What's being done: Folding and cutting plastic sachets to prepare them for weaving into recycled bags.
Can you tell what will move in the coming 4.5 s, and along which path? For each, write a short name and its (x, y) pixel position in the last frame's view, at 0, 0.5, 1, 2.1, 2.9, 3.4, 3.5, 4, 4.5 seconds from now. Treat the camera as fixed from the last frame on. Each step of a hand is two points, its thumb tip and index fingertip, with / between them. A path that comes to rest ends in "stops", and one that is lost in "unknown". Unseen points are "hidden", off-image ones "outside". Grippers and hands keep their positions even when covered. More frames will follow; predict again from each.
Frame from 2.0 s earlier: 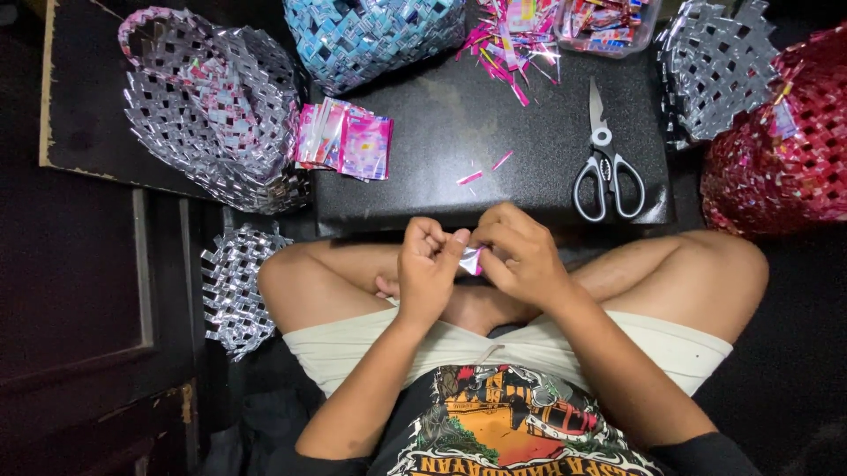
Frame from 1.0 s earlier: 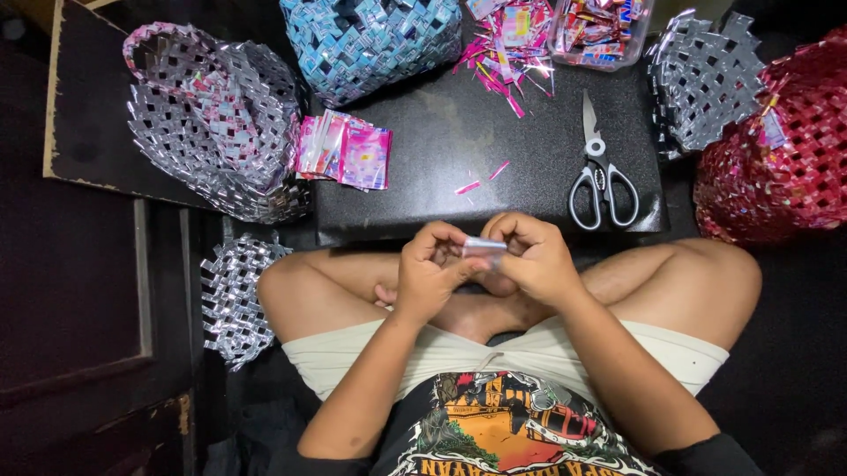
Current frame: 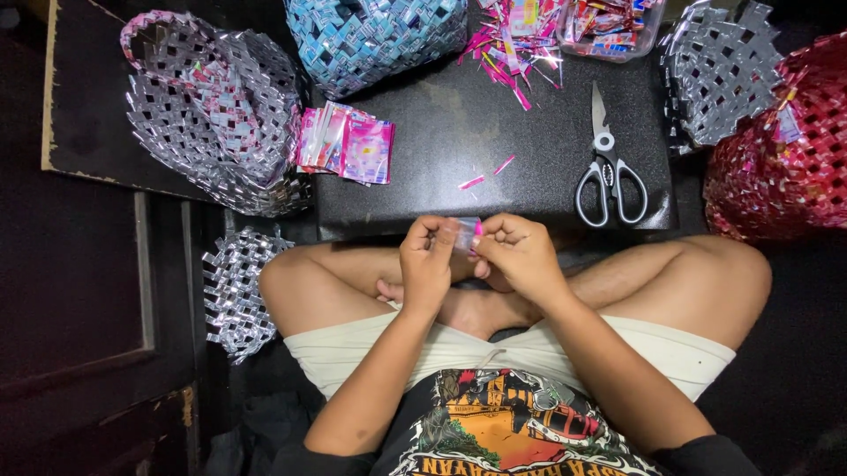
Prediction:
folded silver sachet piece: (466, 235) (709, 94) hidden hidden hidden hidden hidden hidden hidden
black and grey scissors: (606, 155) (606, 155) (606, 155) (606, 155) (621, 162) (574, 196) (556, 215) (508, 251) (507, 246)
pink Klin sachet: (367, 151) (367, 151) (365, 143) (489, 201) (485, 211) (466, 195) stops
left hand: (455, 222)/(459, 232) (370, 184)/(347, 176) (368, 171)/(341, 164) (452, 225)/(447, 209) (475, 243)/(473, 192) (466, 229)/(449, 169) (459, 224)/(442, 164) (457, 226)/(445, 167) (459, 229)/(447, 170)
right hand: (475, 243)/(475, 239) (734, 109)/(735, 97) (701, 111)/(734, 75) (520, 205)/(525, 183) (624, 203)/(653, 169) (556, 254)/(574, 200) (529, 275)/(542, 221) (495, 300)/(497, 249) (495, 290)/(495, 248)

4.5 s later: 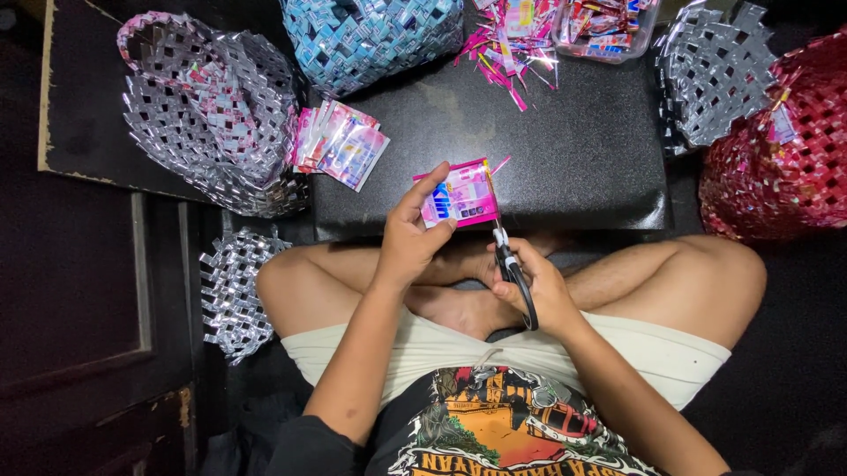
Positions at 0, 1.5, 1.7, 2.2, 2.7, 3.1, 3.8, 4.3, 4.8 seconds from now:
black and grey scissors: (502, 245) (499, 253) (498, 253) (497, 250) (500, 246) (504, 240) (501, 217) (484, 257) (480, 255)
right hand: (490, 288)/(490, 247) (489, 285)/(486, 255) (490, 285)/(485, 256) (488, 279)/(489, 256) (490, 277)/(492, 252) (490, 266)/(491, 244) (488, 243)/(490, 223) (479, 287)/(479, 259) (474, 283)/(473, 261)

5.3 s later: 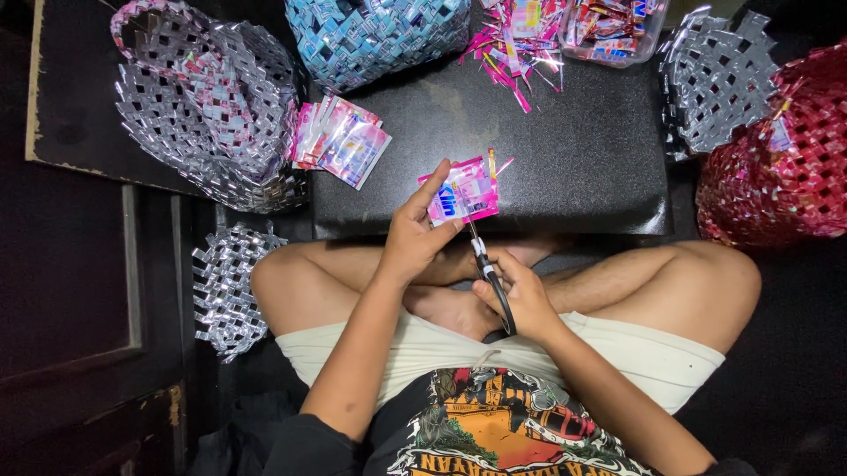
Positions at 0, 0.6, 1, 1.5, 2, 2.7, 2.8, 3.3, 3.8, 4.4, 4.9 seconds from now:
black and grey scissors: (482, 255) (482, 250) (480, 243) (477, 233) (477, 225) (475, 232) (474, 230) (472, 229) (472, 228) stops
pink Klin sachet: (462, 193) (464, 198) (466, 198) (465, 195) (441, 199) (420, 163) (424, 163) (437, 158) stops
left hand: (459, 227)/(441, 163) (462, 232)/(447, 168) (464, 233)/(451, 170) (461, 233)/(450, 169) (454, 229)/(441, 163) (432, 178)/(425, 133) (438, 179)/(424, 142) (436, 182)/(425, 141) (438, 185)/(426, 141) (440, 193)/(430, 143) (441, 192)/(429, 140)
right hand: (475, 279)/(475, 259) (473, 275)/(472, 254) (474, 265)/(471, 249) (472, 253)/(468, 239) (474, 247)/(471, 233) (470, 254)/(466, 238) (470, 253)/(465, 238) (468, 251)/(462, 236) (468, 250)/(462, 236) stops

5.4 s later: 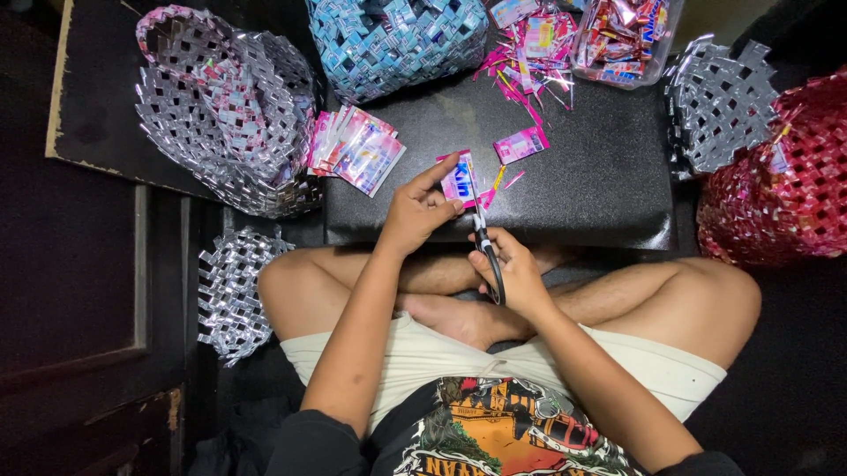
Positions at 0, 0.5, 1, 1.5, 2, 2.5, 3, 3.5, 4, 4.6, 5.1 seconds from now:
black and grey scissors: (482, 231) (482, 225) (481, 221) (586, 188) (629, 171) (615, 155) stops
pink Klin sachet: (458, 180) (458, 183) (457, 183) (440, 172) (447, 180) (443, 187) (437, 182) (437, 182) (456, 165) (470, 157) (461, 159)
pink rectangular sachet piece: (520, 144) (520, 144) (520, 144) (520, 144) (520, 144) (511, 149) (562, 144) (571, 151) stops
yellow and pink sachet strip: (498, 182) (498, 182) (498, 182) (498, 182) (498, 182) (498, 182) (498, 182) (489, 108) (482, 89) stops
pale pink sachet strip: hidden hidden hidden (475, 171) (475, 171) (475, 171) (475, 171) (481, 102) hidden hidden hidden
left hand: (455, 208)/(448, 162) (455, 210)/(452, 161) (455, 210)/(451, 161) (440, 182)/(431, 143) (454, 194)/(444, 206) (442, 183)/(443, 190) (436, 177)/(437, 195) (434, 177)/(437, 194) (457, 169)/(459, 193) (465, 162)/(452, 136) (466, 162)/(459, 153)
right hand: (473, 253)/(472, 238) (473, 248)/(473, 234) (472, 242)/(473, 230) (565, 218)/(602, 198) (617, 201)/(646, 179) (515, 160)/(516, 140) (559, 150)/(564, 150) (457, 181)/(465, 132) (484, 145)/(476, 132) (486, 166)/(485, 135) (498, 151)/(505, 128)

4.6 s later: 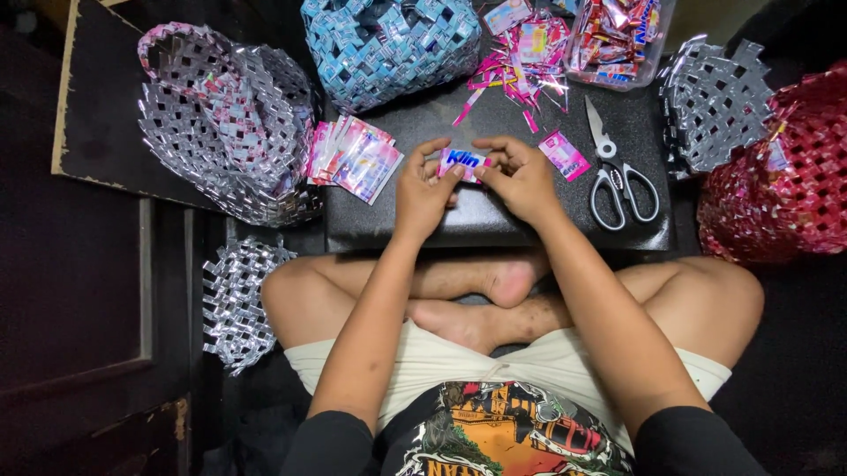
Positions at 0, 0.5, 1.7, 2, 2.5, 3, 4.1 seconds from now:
black and grey scissors: (609, 161) (609, 161) (511, 228) (484, 241) (484, 234) stops
pink Klin sachet: (464, 164) (456, 166) (441, 180) (444, 182) stops
left hand: (460, 169)/(447, 144) (461, 169)/(454, 160) (456, 181)/(443, 162) (458, 184)/(443, 169) (467, 189)/(456, 180) (465, 189)/(452, 167) (465, 192)/(453, 171)
right hand: (481, 172)/(479, 142) (492, 158)/(498, 134) (503, 291)/(508, 237) (482, 262)/(474, 240) (484, 254)/(476, 232) stops

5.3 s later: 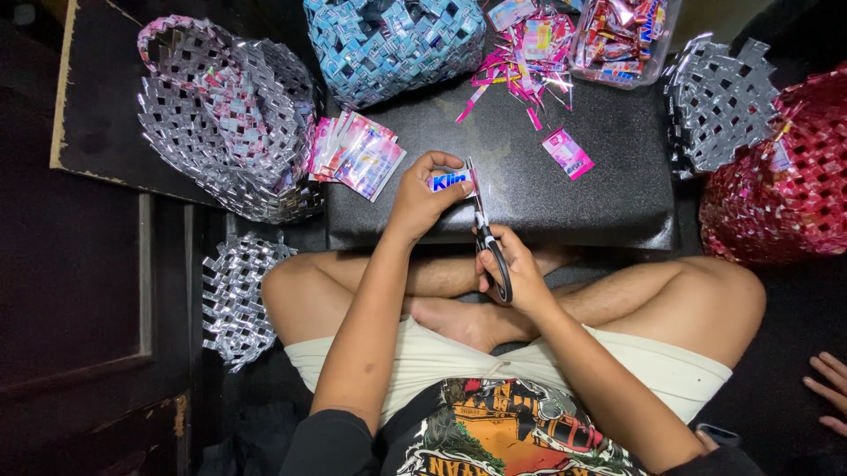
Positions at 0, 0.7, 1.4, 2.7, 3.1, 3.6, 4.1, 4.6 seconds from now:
black and grey scissors: (483, 227) (483, 227) (482, 226) (519, 224) (500, 234) (486, 234) stops
pink Klin sachet: (450, 181) (450, 181) (450, 180) (428, 180) (441, 172) stops
left hand: (469, 188)/(457, 167) (468, 188)/(457, 166) (468, 187)/(458, 164) (428, 173)/(424, 181) (452, 175)/(438, 163) (460, 177)/(443, 161) stops
right hand: (484, 249)/(476, 230) (481, 250)/(476, 230) (478, 252)/(477, 232) (510, 252)/(517, 230) (494, 263)/(499, 239) (482, 254)/(480, 235) stops

